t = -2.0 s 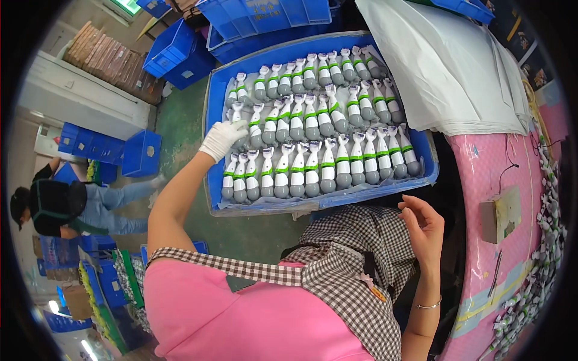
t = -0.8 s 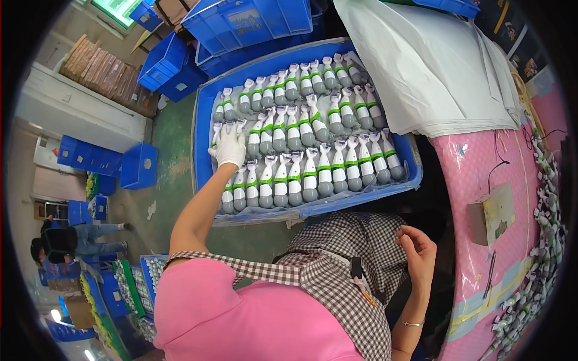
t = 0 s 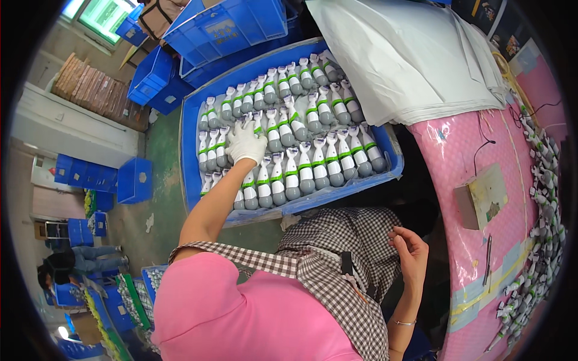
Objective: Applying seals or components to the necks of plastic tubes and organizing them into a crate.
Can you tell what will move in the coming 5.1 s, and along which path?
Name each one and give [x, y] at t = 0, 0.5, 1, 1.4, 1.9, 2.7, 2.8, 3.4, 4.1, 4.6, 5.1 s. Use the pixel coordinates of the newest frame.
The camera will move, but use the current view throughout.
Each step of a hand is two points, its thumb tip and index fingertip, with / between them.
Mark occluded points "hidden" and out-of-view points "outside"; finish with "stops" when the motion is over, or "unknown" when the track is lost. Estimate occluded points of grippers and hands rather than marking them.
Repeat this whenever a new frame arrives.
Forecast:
white, green and grey toy arm: hidden hidden hidden [552, 201] [546, 206] [489, 192] [496, 200] [467, 221] [476, 226] [480, 223] [422, 196]
left hand: [260, 137]/[251, 122] [290, 124]/[288, 108] [298, 122]/[292, 110] [279, 125]/[275, 108] [314, 105]/[314, 89] [490, 154]/[493, 162] [481, 151]/[486, 159] [464, 167]/[473, 200] [471, 217]/[463, 216] [484, 209]/[475, 217] [438, 183]/[430, 182]
right hand: [397, 237]/[395, 228] [397, 238]/[395, 229] [396, 240]/[395, 231] [484, 237]/[481, 229] [545, 218]/[553, 216] [472, 239]/[471, 217] [466, 244]/[468, 215] [473, 237]/[469, 222] [486, 219]/[485, 217] [487, 220]/[485, 220] [488, 227]/[491, 216]

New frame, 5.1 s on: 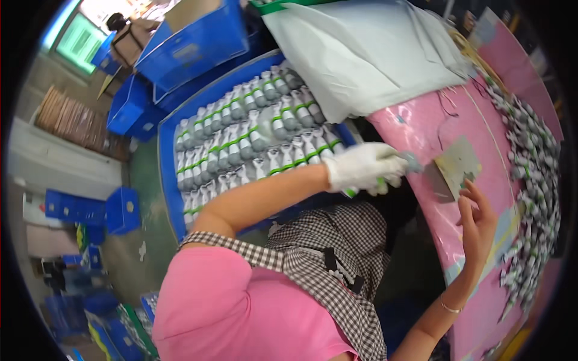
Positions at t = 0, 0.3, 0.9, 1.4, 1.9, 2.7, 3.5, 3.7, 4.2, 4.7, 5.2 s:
white, green and grey toy arm: [379, 176] [258, 132] [262, 136] hidden hidden hidden hidden hidden hidden hidden [270, 135]
white, green and grey toy arm: hidden hidden hidden [525, 177] [519, 173] [456, 165] [412, 215] [421, 213] [436, 189] [429, 190] [167, 136]
left hand: [400, 163]/[395, 166] [254, 136]/[254, 128] [258, 128]/[264, 122] [268, 136]/[275, 116] [299, 103]/[298, 90] [446, 137]/[457, 147] [428, 198]/[423, 208] [426, 223]/[420, 211] [453, 181]/[447, 188] [447, 193]/[443, 192] [188, 136]/[187, 135]
right hand: [465, 196]/[467, 186] [483, 202]/[482, 193] [488, 215]/[486, 209] [517, 171]/[522, 171] [527, 191]/[523, 178] [441, 226]/[450, 189] [477, 204]/[473, 193] [469, 197]/[464, 192] [463, 192]/[461, 193] [469, 189]/[468, 197] [499, 195]/[500, 183]

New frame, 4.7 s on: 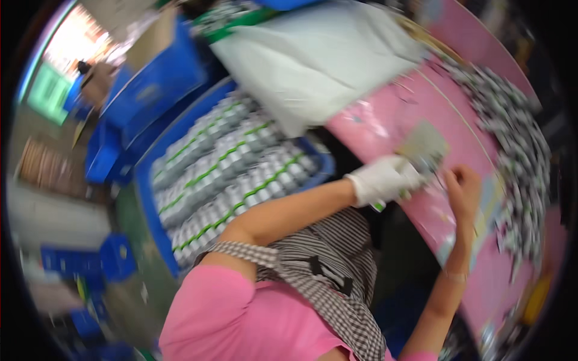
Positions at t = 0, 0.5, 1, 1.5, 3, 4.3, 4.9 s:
white, green and grey toy arm: [399, 183] [146, 176] [159, 169] [159, 170] [159, 176] hidden hidden
left hand: [419, 181]/[417, 181] [165, 173]/[165, 172] [168, 174]/[171, 171] [174, 172]/[172, 173] [194, 134]/[193, 132] [218, 124]/[216, 116] [295, 91]/[297, 78]
right hand: [445, 170]/[446, 178] [479, 168]/[478, 156] [482, 184]/[481, 175] [483, 217]/[483, 214] [481, 220]/[483, 213] [469, 216]/[470, 210] [497, 215]/[504, 217]

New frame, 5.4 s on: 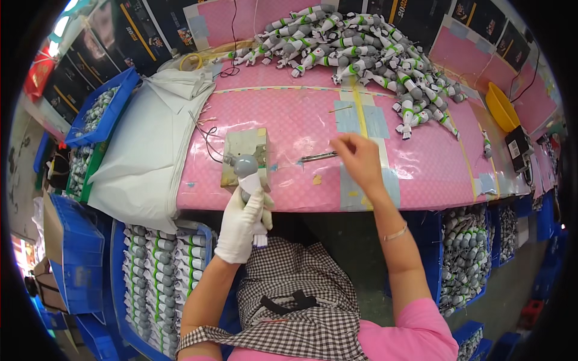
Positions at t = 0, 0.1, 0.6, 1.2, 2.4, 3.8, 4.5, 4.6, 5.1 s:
white, green and grey toy arm: [252, 194] [258, 207] [288, 217] [293, 220] stops
thin wooden swab stick: [340, 109] [340, 109] [321, 174] [299, 210] [302, 209] [300, 220] [303, 209] [299, 217] [296, 214]
left hand: [262, 187]/[268, 191] [268, 202]/[270, 195] [298, 217]/[298, 221] [304, 227]/[300, 227] [303, 228]/[291, 222] [302, 228]/[291, 221] [303, 229]/[292, 220] [302, 229]/[291, 218] [299, 230]/[288, 223]
right hand: [333, 149]/[333, 143] [343, 120]/[346, 112] [326, 173]/[324, 170] [307, 217]/[305, 211] [310, 216]/[309, 210] [309, 219]/[306, 214] [313, 213]/[311, 209] [311, 217]/[309, 212] [309, 223]/[303, 216]

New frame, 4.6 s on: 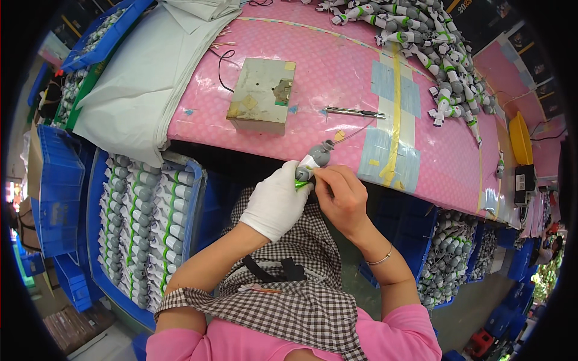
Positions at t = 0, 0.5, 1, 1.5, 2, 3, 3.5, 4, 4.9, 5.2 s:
white, green and grey toy arm: [303, 176] [306, 173] [302, 174] [296, 177] [298, 176] [297, 180] [297, 180] [292, 178] [260, 184] [262, 192]
thin wooden swab stick: [312, 172] [307, 167] [308, 175] [310, 167] [339, 160] [307, 171] [338, 154] [340, 156] [353, 103] hidden
left hand: [308, 185]/[298, 170] [304, 186]/[294, 175] [310, 184]/[295, 176] [311, 184]/[306, 182] [284, 146]/[307, 175] [285, 156]/[302, 176] [283, 148]/[310, 170] [273, 143]/[301, 176] [240, 135]/[314, 167] [246, 151]/[297, 174]
right hand: [323, 175]/[323, 169] [318, 182]/[314, 171] [318, 177]/[317, 171] [321, 171]/[321, 165] [342, 166]/[341, 159] [317, 175]/[312, 170] [340, 160]/[341, 154] [342, 163]/[343, 158] [312, 114]/[303, 116] [327, 103]/[313, 98]

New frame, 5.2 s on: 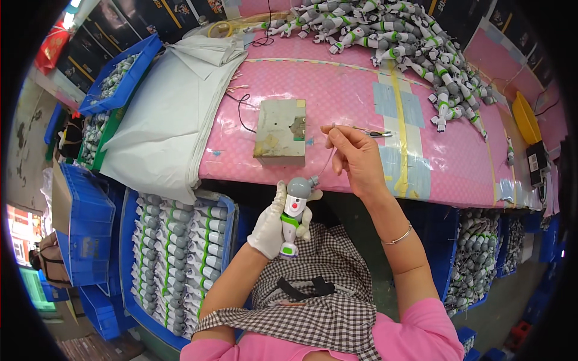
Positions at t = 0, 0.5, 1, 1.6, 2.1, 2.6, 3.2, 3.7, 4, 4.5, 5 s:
white, green and grey toy arm: [292, 217] [274, 171] [283, 164] [285, 187] [142, 299] [140, 308] [147, 309] [144, 304] [145, 306] [138, 307] [169, 270]
left hand: [274, 182]/[321, 197] [276, 148]/[287, 154] [277, 137]/[293, 140] [258, 167]/[269, 164] [146, 296]/[138, 295] [148, 310]/[147, 310] [157, 314]/[152, 312] [149, 307]/[148, 310] [150, 307]/[148, 313] [144, 305]/[147, 310] [175, 268]/[179, 269]
right hand: [337, 131]/[325, 129] [311, 128]/[311, 138] [314, 125]/[315, 137] [303, 209]/[288, 190] [213, 232]/[214, 230] [225, 236]/[228, 235] unknown

